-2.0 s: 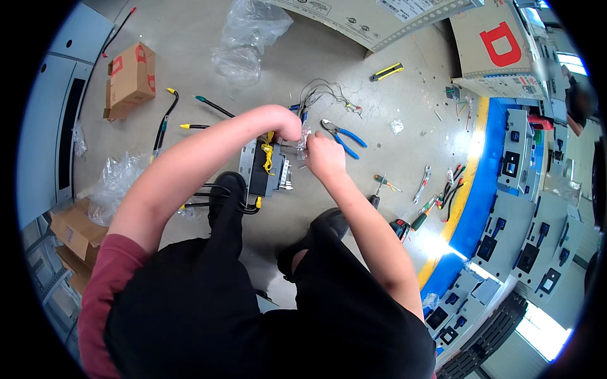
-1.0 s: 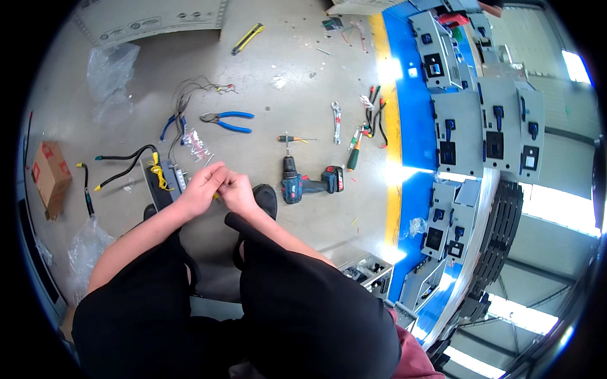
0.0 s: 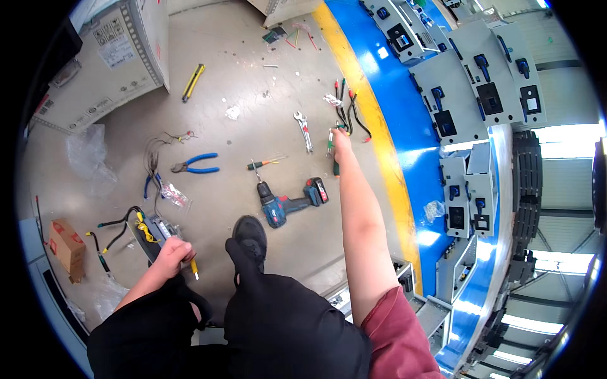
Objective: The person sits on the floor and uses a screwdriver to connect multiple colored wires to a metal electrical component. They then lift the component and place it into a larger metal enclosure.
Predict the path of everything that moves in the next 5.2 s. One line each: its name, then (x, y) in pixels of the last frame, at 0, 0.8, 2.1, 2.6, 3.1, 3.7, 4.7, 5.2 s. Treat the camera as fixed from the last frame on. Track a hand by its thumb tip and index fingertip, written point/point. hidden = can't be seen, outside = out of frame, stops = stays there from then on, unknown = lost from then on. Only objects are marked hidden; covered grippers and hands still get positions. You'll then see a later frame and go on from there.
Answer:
yellow and black T-handle hex wrench: (193, 262) (171, 287) (198, 287) (234, 265) (237, 257) (232, 253) (237, 255) (218, 235)
black cable with red ends: (339, 106) (314, 149) (121, 286) (117, 268) (159, 271) (151, 276) (139, 297) (123, 284)
left hand: (186, 244)/(179, 259) (163, 248)/(161, 267) (141, 262)/(148, 262) (156, 255)/(155, 242) (191, 270)/(188, 251) (205, 275)/(192, 261) (199, 294)/(184, 293) (141, 266)/(134, 259)
right hand: (332, 129)/(338, 127) (305, 167)/(305, 159) (207, 299)/(201, 297) (222, 265)/(217, 268) (206, 263)/(203, 262) (203, 261)/(203, 258) (208, 259)/(206, 254) (217, 249)/(221, 248)

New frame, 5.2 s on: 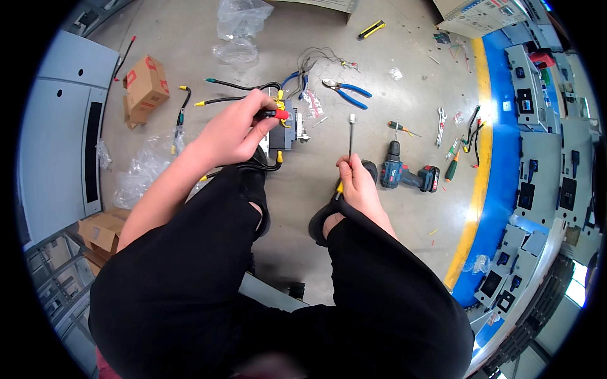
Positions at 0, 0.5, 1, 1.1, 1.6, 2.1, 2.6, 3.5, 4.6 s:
yellow and black T-handle hex wrench: (350, 154) (339, 149) (342, 127) (343, 119) (323, 92) (310, 102) (310, 104) (312, 114) (314, 108)
black cable with red ends: (261, 114) (249, 95) (265, 71) (260, 68) (247, 76) (246, 100) stops
left hand: (273, 123)/(271, 111) (271, 110)/(268, 100) (284, 90)/(289, 80) (286, 86)/(291, 78) (288, 84)/(288, 82) (277, 101)/(274, 103) (278, 98)/(277, 101) (278, 95)/(276, 97) (279, 103)/(279, 109)
right hand: (342, 166)/(342, 168) (345, 159)/(357, 163) (353, 134)/(363, 137) (354, 124)/(363, 125) (335, 93)/(333, 92) (324, 104)/(319, 100) (324, 107)/(322, 103) (327, 116)/(321, 111) (334, 112)/(325, 108)

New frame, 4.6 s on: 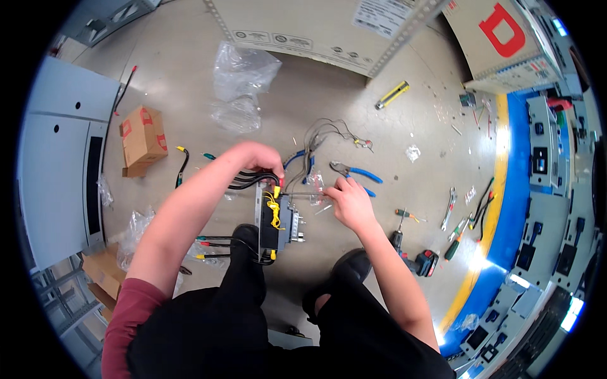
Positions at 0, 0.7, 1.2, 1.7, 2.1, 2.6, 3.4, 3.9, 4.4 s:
yellow and black T-handle hex wrench: (318, 194) (318, 200) (313, 194) (308, 188) (304, 183) (300, 183) (323, 198) (325, 234) (312, 240)
black cable with red ends: (249, 174) (246, 177) (244, 174) (238, 178) (234, 195) (222, 200) (268, 188) (267, 204) (250, 221)
circuit breaker on metal plate with wires: (277, 219) (277, 219) (277, 219) (277, 219) (277, 219) (268, 213) (285, 224) (289, 243) (274, 254)
left hand: (281, 179)/(281, 185) (279, 184)/(279, 185) (272, 180)/(276, 178) (265, 179)/(267, 175) (254, 157)/(247, 163) (244, 203)/(236, 186) (284, 204)/(285, 187) (286, 218)/(290, 208) (264, 234)/(265, 222)
right hand: (338, 201)/(330, 195) (332, 203)/(328, 198) (326, 198)/(321, 192) (321, 192)/(314, 186) (323, 186)/(310, 180) (318, 184)/(310, 178) (320, 207)/(314, 200) (320, 236)/(317, 228) (307, 248)/(299, 237)

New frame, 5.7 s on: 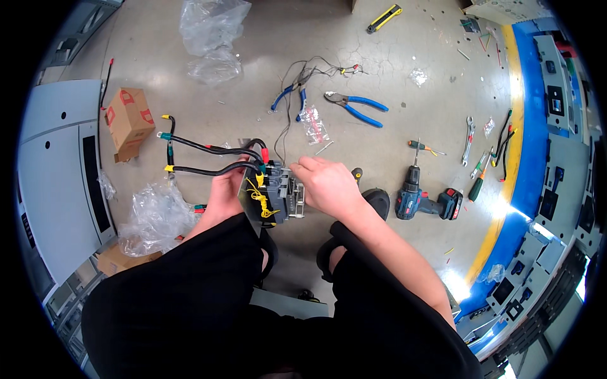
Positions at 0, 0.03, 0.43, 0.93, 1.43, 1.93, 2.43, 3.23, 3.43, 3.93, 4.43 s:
yellow and black T-handle hex wrench: (311, 171) (311, 170) (308, 167) (305, 165) (309, 165) (306, 163) (306, 161) (312, 156) (324, 146) (318, 134) (317, 140)
black cable with red ends: (241, 149) (241, 148) (218, 153) (218, 151) (218, 159) (219, 158) (216, 158) (215, 150) (221, 141) (223, 137) (227, 139)
circuit breaker on metal plate with wires: (271, 194) (272, 194) (269, 193) (262, 191) (275, 192) (277, 192) (274, 192) (281, 184) (287, 170) (288, 166) (289, 165)
left hand: (241, 158)/(250, 156) (239, 157)/(248, 154) (235, 151)/(243, 147) (225, 150)/(236, 139) (231, 157)/(239, 147) (231, 158)/(239, 148) (236, 156)/(240, 143) (241, 144)/(251, 134) (245, 132)/(255, 128) stops
right hand: (310, 182)/(298, 169) (310, 182)/(298, 168) (308, 181)/(294, 167) (301, 179)/(292, 167) (306, 172)/(299, 165) (300, 167)/(303, 164) (304, 164)/(304, 162) (310, 157)/(311, 156) (315, 142)/(318, 139) (311, 133)/(311, 131) (320, 142)/(313, 129)

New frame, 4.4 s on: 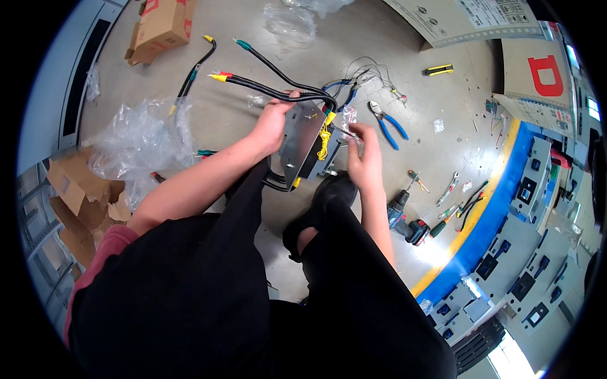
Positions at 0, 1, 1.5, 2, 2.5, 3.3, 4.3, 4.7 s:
yellow and black T-handle hex wrench: (355, 136) (360, 165) (359, 162) (357, 166) (357, 166) (357, 168) (366, 159) (359, 156)
black cable with red ends: (271, 92) (276, 101) (272, 100) (274, 99) (274, 100) (267, 104) stops
circuit breaker on metal plate with wires: (312, 145) (303, 163) (304, 162) (304, 163) (306, 162) (305, 165) (302, 159) (301, 158)
left hand: (297, 95)/(305, 93) (290, 108)/(298, 105) (285, 107)/(293, 104) (290, 113)/(297, 110) (293, 114)/(300, 110) (292, 118)/(302, 109) (286, 109)/(298, 108) (282, 108)/(292, 110)
right hand: (356, 139)/(356, 126) (373, 180)/(375, 166) (391, 171)/(375, 167) (390, 169)/(378, 156) (378, 175)/(375, 162) (385, 163)/(372, 157) (405, 174)/(380, 162) (381, 166)/(375, 159)

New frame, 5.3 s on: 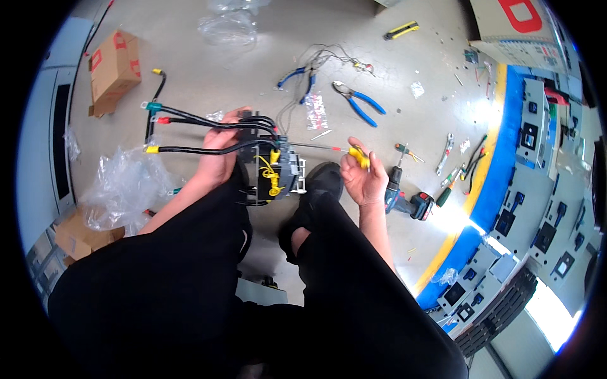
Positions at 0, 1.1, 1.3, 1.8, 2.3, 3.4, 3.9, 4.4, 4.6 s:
yellow and black T-handle hex wrench: (334, 149) (326, 131) (323, 140) (316, 142) (315, 142) (320, 143) (331, 141) (326, 141) (323, 140)
left hand: (235, 122)/(247, 109) (227, 124)/(241, 109) (222, 128)/(235, 110) (219, 128)/(235, 110) (223, 129)/(236, 111) (228, 128)/(240, 110) (229, 128)/(243, 110) (224, 128)/(238, 112) (223, 127)/(236, 112)
right hand: (376, 151)/(352, 142) (330, 138)/(329, 132) (329, 147)/(325, 140) (324, 153)/(317, 141) (322, 155)/(316, 140) (311, 151)/(307, 148) (367, 158)/(358, 131) (342, 151)/(344, 136) (340, 151)/(343, 137)

